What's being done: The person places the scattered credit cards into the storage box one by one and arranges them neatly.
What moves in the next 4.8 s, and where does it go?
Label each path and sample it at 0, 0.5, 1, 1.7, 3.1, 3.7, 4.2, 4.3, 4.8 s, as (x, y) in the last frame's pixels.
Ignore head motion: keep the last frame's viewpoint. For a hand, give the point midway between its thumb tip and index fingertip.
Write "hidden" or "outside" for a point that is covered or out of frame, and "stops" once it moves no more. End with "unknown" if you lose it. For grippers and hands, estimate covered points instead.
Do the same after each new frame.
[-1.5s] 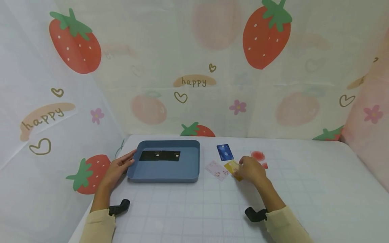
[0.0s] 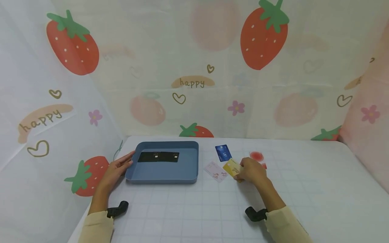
yellow credit card: (233, 169) (234, 170) (235, 170) (233, 164) (212, 155) (201, 155) (191, 153) (189, 153) (185, 153)
right hand: (233, 170) (233, 169) (233, 168) (230, 159) (211, 149) (201, 149) (192, 147) (191, 147) (187, 148)

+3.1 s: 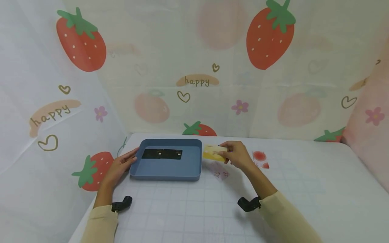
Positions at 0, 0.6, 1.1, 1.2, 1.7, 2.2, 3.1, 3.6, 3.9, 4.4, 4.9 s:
yellow credit card: (215, 153) (204, 153) (194, 151) (193, 151) (189, 150) (187, 151) (181, 152) stops
right hand: (215, 148) (205, 147) (195, 146) (194, 145) (190, 146) (188, 146) (182, 146) stops

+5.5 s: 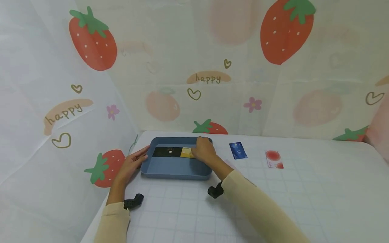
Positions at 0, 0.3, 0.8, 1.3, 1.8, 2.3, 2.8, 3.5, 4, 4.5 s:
right hand: (193, 145) (193, 144) (198, 146) (208, 148) (222, 150) (226, 158) (228, 164) (228, 169) stops

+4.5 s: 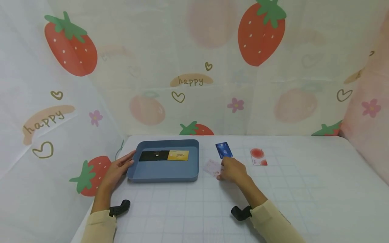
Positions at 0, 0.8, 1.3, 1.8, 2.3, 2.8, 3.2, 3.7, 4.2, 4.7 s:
pale pink credit card: (214, 169) (213, 170) (212, 171) (212, 168) (211, 162) (208, 160) (202, 159) (194, 158) (186, 161) (178, 163)
right hand: (215, 169) (215, 167) (215, 167) (216, 163) (215, 159) (211, 157) (206, 156) (199, 154) (191, 156) (183, 156)

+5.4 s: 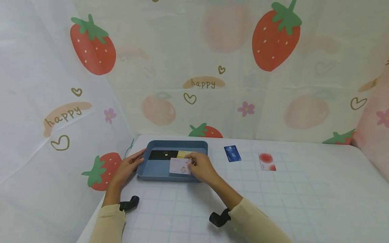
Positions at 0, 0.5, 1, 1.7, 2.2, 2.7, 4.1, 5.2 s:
pale pink credit card: (181, 166) (174, 164) (168, 165) (166, 167) (164, 167) (160, 168) (155, 169) (154, 169)
right hand: (185, 158) (180, 157) (174, 158) (172, 161) (171, 163) (168, 162) (164, 161) (169, 160)

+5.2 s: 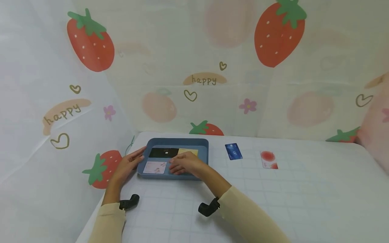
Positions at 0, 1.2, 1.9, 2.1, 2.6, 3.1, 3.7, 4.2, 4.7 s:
right hand: (169, 159) (193, 162) (212, 153) (217, 151) (232, 149) (248, 146) (262, 152) (264, 159) (264, 161)

